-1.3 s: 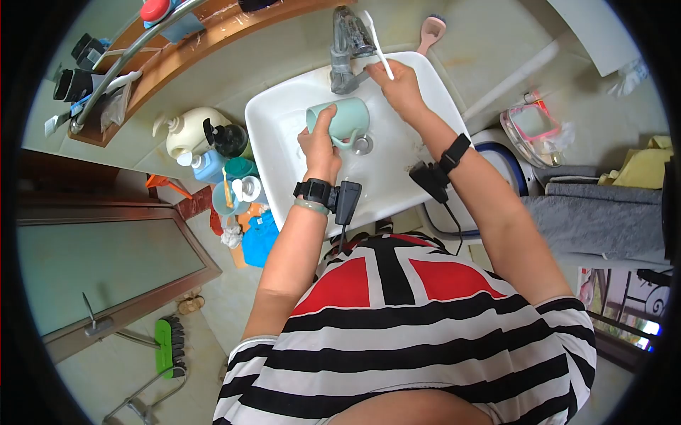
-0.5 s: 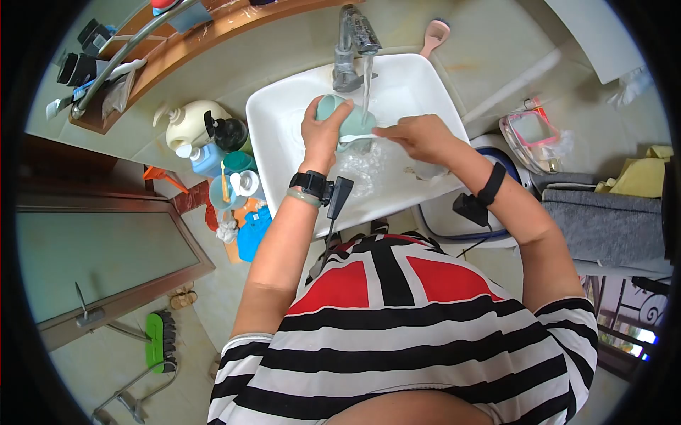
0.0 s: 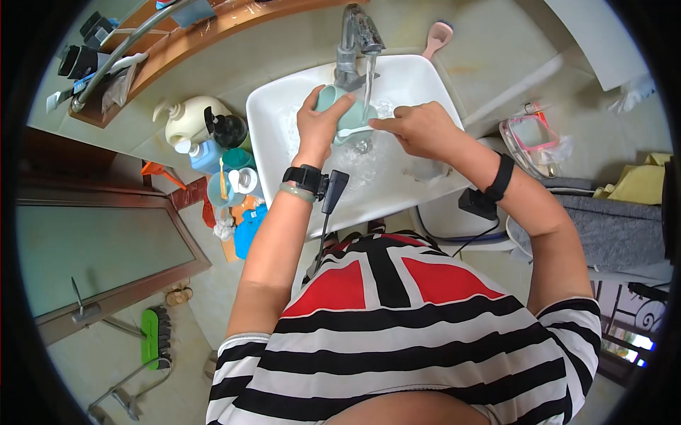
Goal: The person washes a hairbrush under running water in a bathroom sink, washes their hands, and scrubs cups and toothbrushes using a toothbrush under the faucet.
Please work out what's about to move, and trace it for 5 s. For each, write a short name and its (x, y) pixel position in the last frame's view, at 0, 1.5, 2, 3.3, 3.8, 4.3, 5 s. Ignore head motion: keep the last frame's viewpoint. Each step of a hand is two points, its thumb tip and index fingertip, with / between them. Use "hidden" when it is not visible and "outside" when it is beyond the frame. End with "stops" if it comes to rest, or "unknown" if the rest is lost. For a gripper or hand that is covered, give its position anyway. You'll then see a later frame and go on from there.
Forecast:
mint green mug: (347, 112) (344, 123) (360, 125) (363, 135) (357, 137) (352, 125) (347, 130)
white toothbrush: (368, 129) (397, 121) (373, 110) (400, 113) (392, 131) (385, 120) (382, 115)
left hand: (351, 94)/(330, 87) (357, 130)/(334, 97) (376, 138)/(355, 103) (378, 151)/(354, 108) (342, 113)/(346, 117) (326, 109)/(346, 114) (322, 120)/(349, 120)
right hand: (406, 127)/(380, 121) (418, 137)/(406, 120) (391, 123)/(385, 119) (417, 117)/(410, 115) (411, 138)/(402, 130) (404, 150)/(393, 121) (404, 148)/(387, 121)

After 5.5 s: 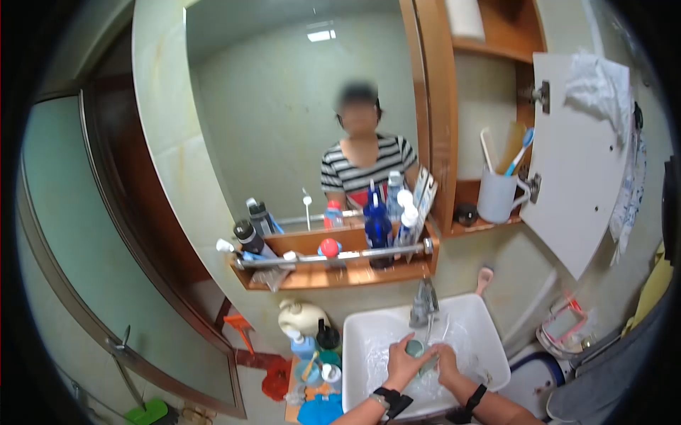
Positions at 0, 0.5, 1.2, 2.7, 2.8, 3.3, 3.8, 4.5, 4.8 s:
white toothbrush: hidden hidden hidden hidden hidden (445, 335) (446, 361) (440, 359) (438, 358)
left hand: (432, 348)/(411, 334) (436, 357)/(427, 338) (421, 350)/(420, 339) (436, 383)/(441, 361) (438, 374)/(434, 353) (436, 359)/(423, 341) (428, 362)/(414, 337) (425, 365)/(423, 342) (429, 367)/(427, 343)
right hand: (440, 341)/(434, 344) (418, 345)/(418, 345) (430, 342)/(431, 345) (429, 343)/(424, 346) (434, 342)/(428, 344) (443, 340)/(435, 341) (448, 366)/(446, 361) (436, 365)/(430, 362) (432, 360)/(429, 359)

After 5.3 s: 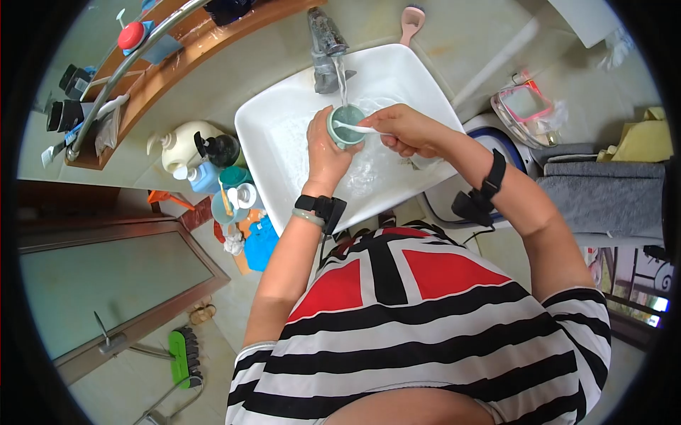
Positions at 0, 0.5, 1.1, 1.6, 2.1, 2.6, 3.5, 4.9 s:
mint green mug: (347, 125) (355, 132) (346, 129) (350, 124) (334, 126) (355, 139) (296, 143) (283, 146)
white toothbrush: (364, 130) (377, 143) (380, 128) (401, 88) (387, 64) (372, 46) hidden (402, 113)
left hand: (359, 140)/(339, 108) (358, 145)/(345, 112) (359, 144)/(339, 114) (326, 114)/(353, 118) (324, 123)/(329, 121) (346, 135)/(340, 134) (318, 152)/(281, 130) (339, 74)/(339, 65)
right hand: (373, 124)/(362, 128) (394, 145)/(380, 138) (397, 129)/(387, 127) (419, 101)/(407, 92) (391, 89)/(386, 88) (352, 60)/(367, 66) unknown

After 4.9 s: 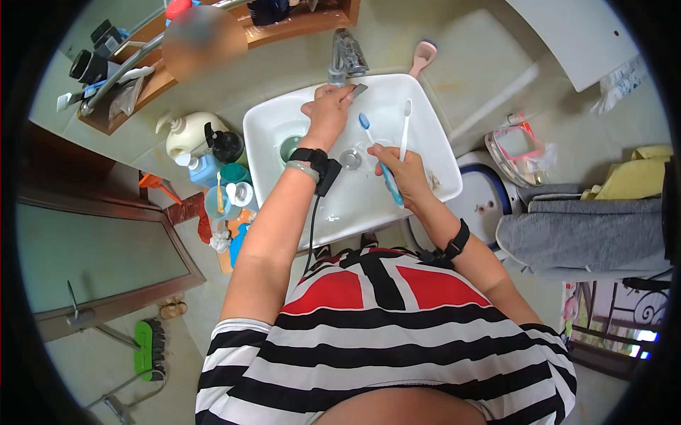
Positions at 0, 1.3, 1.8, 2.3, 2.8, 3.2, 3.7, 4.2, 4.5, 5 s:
mint green mug: (291, 150) (291, 150) (313, 190) (316, 145) (336, 140) (347, 140) (345, 140) (349, 142) (342, 136) (334, 136)
white toothbrush: (404, 137) (402, 142) (388, 139) (385, 134) (402, 134) (416, 121) (399, 134) (388, 118) (402, 113) (375, 124)
blue and white toothbrush: (381, 159) (385, 169) (374, 167) (370, 163) (382, 158) (395, 135) (386, 147) (383, 135) (391, 135) (371, 156)
left hand: (351, 94)/(353, 86) (347, 189)/(342, 178) (313, 195)/(306, 163) (314, 133)/(299, 134) (322, 122)/(323, 130) (323, 118)/(338, 137) (318, 126)/(342, 140) (324, 130)/(340, 141) (333, 127)/(321, 136) (324, 128)/(311, 140)
right hand: (376, 145)/(371, 157) (380, 151)/(374, 161) (367, 150)/(364, 162) (363, 146)/(361, 157) (376, 144)/(376, 147) (390, 125)/(389, 127) (374, 145)/(374, 146) (363, 129)/(367, 123) (392, 116)/(381, 129) (367, 129)/(361, 151)

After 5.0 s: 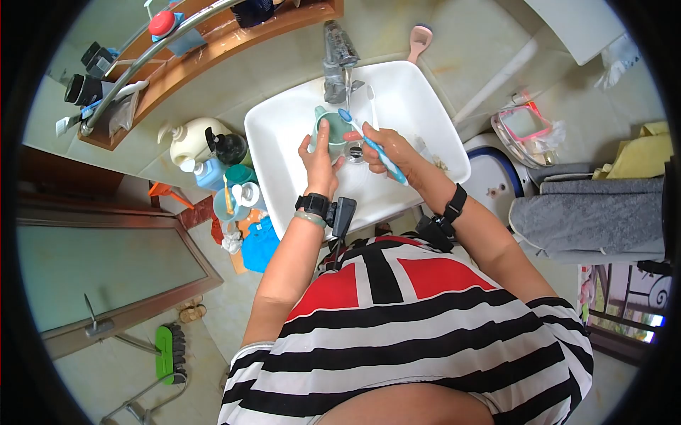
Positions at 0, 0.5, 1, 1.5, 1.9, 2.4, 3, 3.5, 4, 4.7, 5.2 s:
mint green mug: (332, 130) (333, 131) (303, 121) (305, 130) (305, 123) (343, 137) (341, 150) (334, 153) (342, 158) (348, 157) (344, 142)
white toothbrush: (373, 114) (408, 109) (379, 119) (376, 115) (402, 105) (412, 93) (388, 59) (386, 63) (368, 116) (374, 108) (432, 93)
blue and white toothbrush: (373, 147) (399, 129) (367, 151) (364, 147) (382, 129) (379, 100) (323, 162) (314, 165) (314, 159) (303, 164) (294, 163)
left hand: (323, 122)/(312, 135) (353, 136)/(305, 118) (334, 127)/(274, 107) (326, 122)/(270, 131) (340, 133)/(282, 106) (325, 118)/(334, 127) (316, 134)/(333, 140) (305, 135)/(328, 142) (302, 138)/(338, 148) (327, 144)/(345, 138) (333, 139)/(362, 125)
right hand: (367, 119)/(362, 142) (388, 120)/(390, 117) (361, 137)/(363, 138) (360, 131)/(354, 136) (375, 123)/(378, 119) (386, 92)/(376, 90) (362, 74)/(365, 63) (354, 72)/(360, 70) (356, 131)/(351, 122) (356, 130)/(355, 114) (419, 99)/(406, 95)

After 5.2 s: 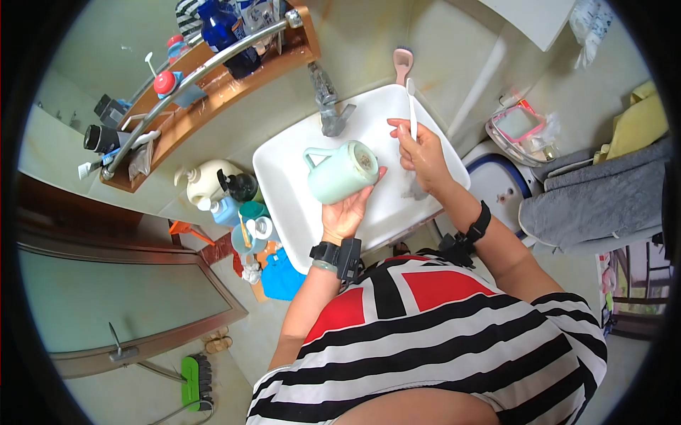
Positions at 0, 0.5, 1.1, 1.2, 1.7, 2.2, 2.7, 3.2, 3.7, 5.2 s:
mint green mug: (343, 172) (334, 171) (335, 178) (325, 177) (327, 179) (317, 142) hidden (443, 3) outside hidden
white toothbrush: (413, 115) (391, 134) (357, 163) (385, 156) (369, 146) (409, 139) (486, 176) hidden outside hidden
blue and white toothbrush: (298, 196) (289, 195) (292, 202) (285, 206) (289, 198) (210, 149) hidden outside outside hidden
left hand: (330, 170)/(356, 154) (310, 170)/(329, 156) (314, 179)/(329, 168) (307, 180)/(321, 167) (308, 180)/(310, 162) (271, 124)/(303, 93) unknown
right hand: (401, 123)/(390, 121) (399, 142)/(387, 141) (384, 170)/(367, 156) (405, 163)/(390, 150) (401, 157)/(390, 143) (425, 150)/(416, 140) (495, 186)/(492, 175) (573, 3)/outside outside unknown

